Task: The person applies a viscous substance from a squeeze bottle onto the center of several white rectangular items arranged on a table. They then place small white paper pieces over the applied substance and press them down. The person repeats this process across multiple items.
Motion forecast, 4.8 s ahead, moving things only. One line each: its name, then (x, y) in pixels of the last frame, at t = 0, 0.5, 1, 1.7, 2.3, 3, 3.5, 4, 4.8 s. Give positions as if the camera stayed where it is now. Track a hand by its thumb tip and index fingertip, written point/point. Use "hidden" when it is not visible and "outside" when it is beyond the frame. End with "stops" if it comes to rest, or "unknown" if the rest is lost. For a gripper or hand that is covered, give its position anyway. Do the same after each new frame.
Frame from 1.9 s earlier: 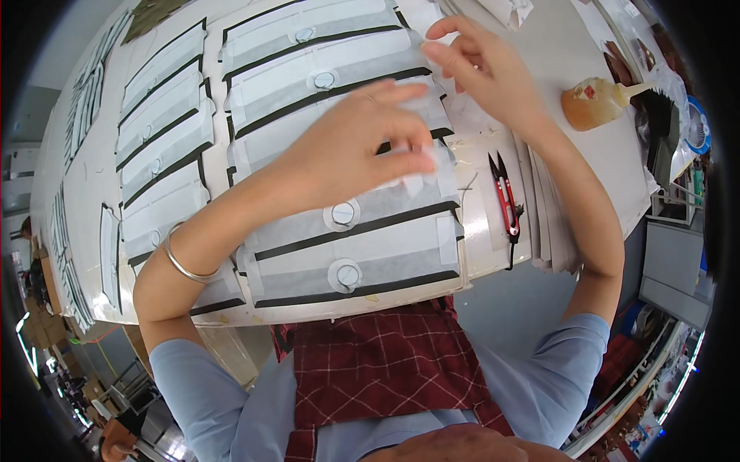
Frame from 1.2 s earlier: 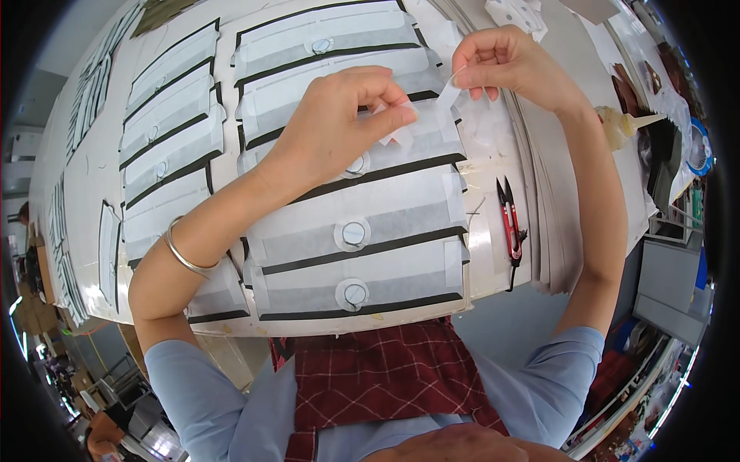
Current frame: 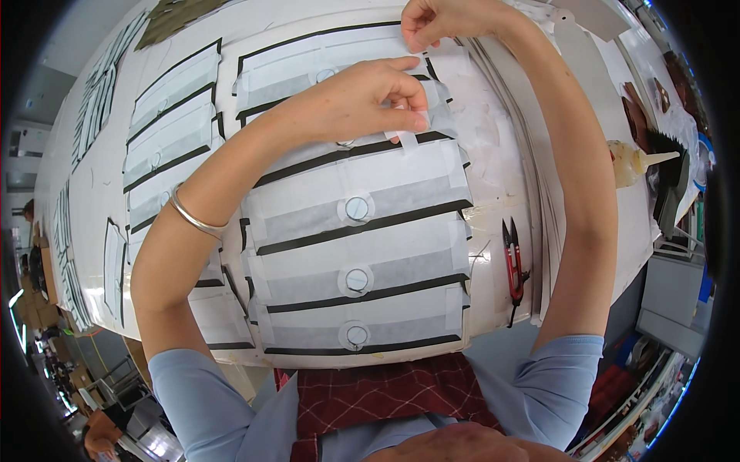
bunch of small white paper strips: (409, 129) (409, 131) (432, 123) (514, 185) stops
small white paper strip: hidden hidden hidden hidden (462, 92) (437, 104) stops
left hand: (422, 129)/(403, 128) (423, 131)/(404, 130) (447, 118)/(431, 115) (460, 121)/(452, 121) (391, 126)/(404, 113) (414, 154)/(428, 117) (419, 171)/(436, 122) (424, 168)/(435, 116) (426, 103)/(416, 70)
right hand: (419, 49)/(417, 48) (414, 51)/(412, 46) (441, 9)/(449, 15) (453, 106)/(463, 105) (463, 93)/(462, 85) (438, 99)/(442, 99) (439, 106)/(441, 97) (444, 96)/(444, 82) (452, 117)/(452, 88)

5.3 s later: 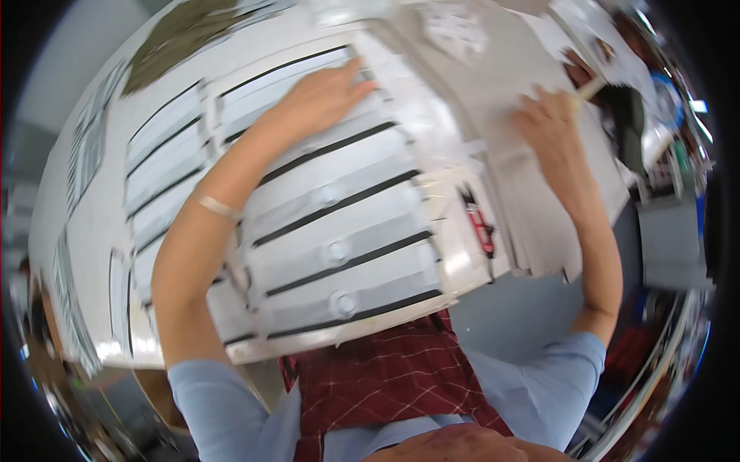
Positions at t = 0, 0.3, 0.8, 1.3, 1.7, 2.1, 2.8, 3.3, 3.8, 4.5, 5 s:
squeeze bottle of amber glue: (561, 107) (559, 116) outside (283, 5) (440, 26) (474, 37) (353, 54) (220, 93) (126, 240) (122, 303) (116, 307)
left hand: (374, 86)/(357, 62) (401, 209)/(392, 176) (222, 317)/(179, 279) (206, 179)/(184, 137) unknown
right hand: (539, 137)/(521, 115) (578, 121)/(568, 91) outside outside (505, 15)/outside (531, 35)/outside (418, 37)/(368, 3) (250, 69)/(245, 43) (144, 220)/(146, 190) (131, 282)/(134, 250) (129, 299)/(124, 249)

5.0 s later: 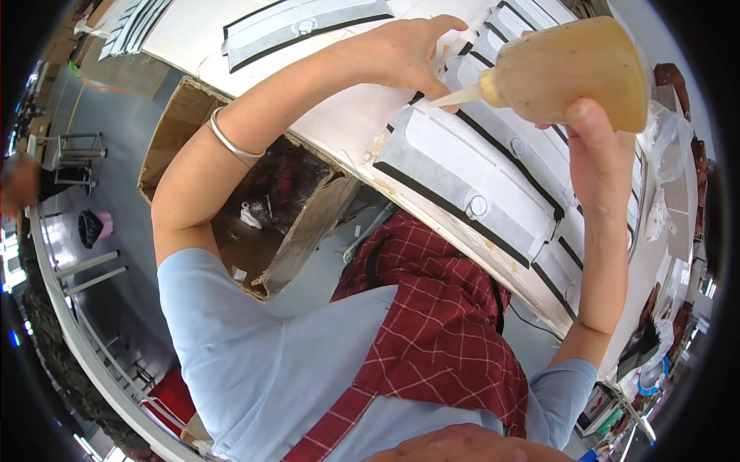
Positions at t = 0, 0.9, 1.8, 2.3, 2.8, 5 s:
squeeze bottle of amber glue: (567, 76) (534, 92) (528, 122) (645, 99) (580, 62) (634, 59)
left hand: (447, 111)/(461, 35) (442, 114)/(458, 29) (452, 113)/(453, 22) (470, 72)/(448, 5) (482, 58)/outside (508, 10)/outside
right hand: (573, 103)/(557, 54) (525, 99)/(527, 65) (533, 123)/(518, 97) (663, 110)/(635, 71) (592, 56)/(577, 44) (650, 60)/(625, 42)

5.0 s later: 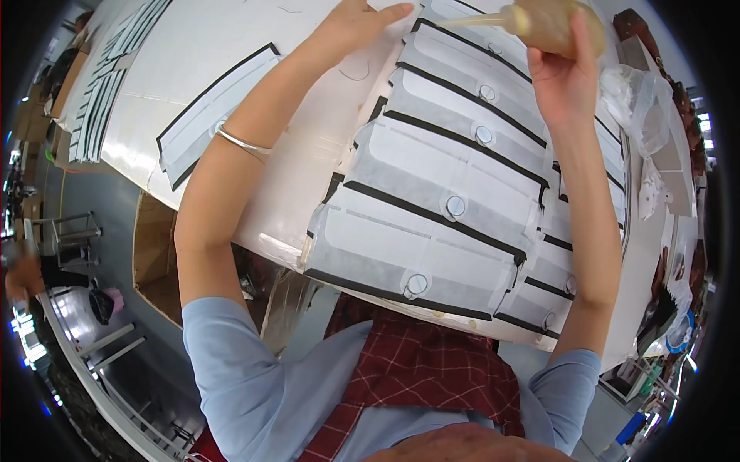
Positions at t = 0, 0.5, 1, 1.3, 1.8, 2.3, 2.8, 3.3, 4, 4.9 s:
squeeze bottle of amber glue: (555, 25) (505, 17) (504, 29) (512, 32) (578, 7) outside (510, 3) (600, 11) (574, 97) (498, 95)
left hand: (410, 25)/outside (420, 37)/outside (419, 40)/outside (422, 40)/outside outside (444, 5)/outside (442, 9)/outside outside (301, 154)/(299, 82) (409, 182)/(400, 114)
right hand: (573, 18)/(541, 8) (505, 0)/outside (506, 12)/(499, 12) (534, 15)/(505, 15) outside outside outside unknown

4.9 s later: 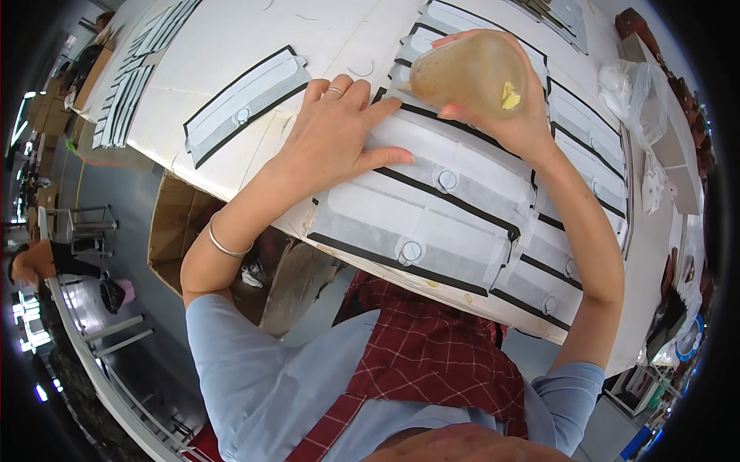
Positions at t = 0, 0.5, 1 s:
squeeze bottle of amber glue: (472, 76) (630, 164) (684, 225)
left hand: (403, 160)/(395, 102) (392, 148)/(384, 103) (305, 169)/(296, 165)

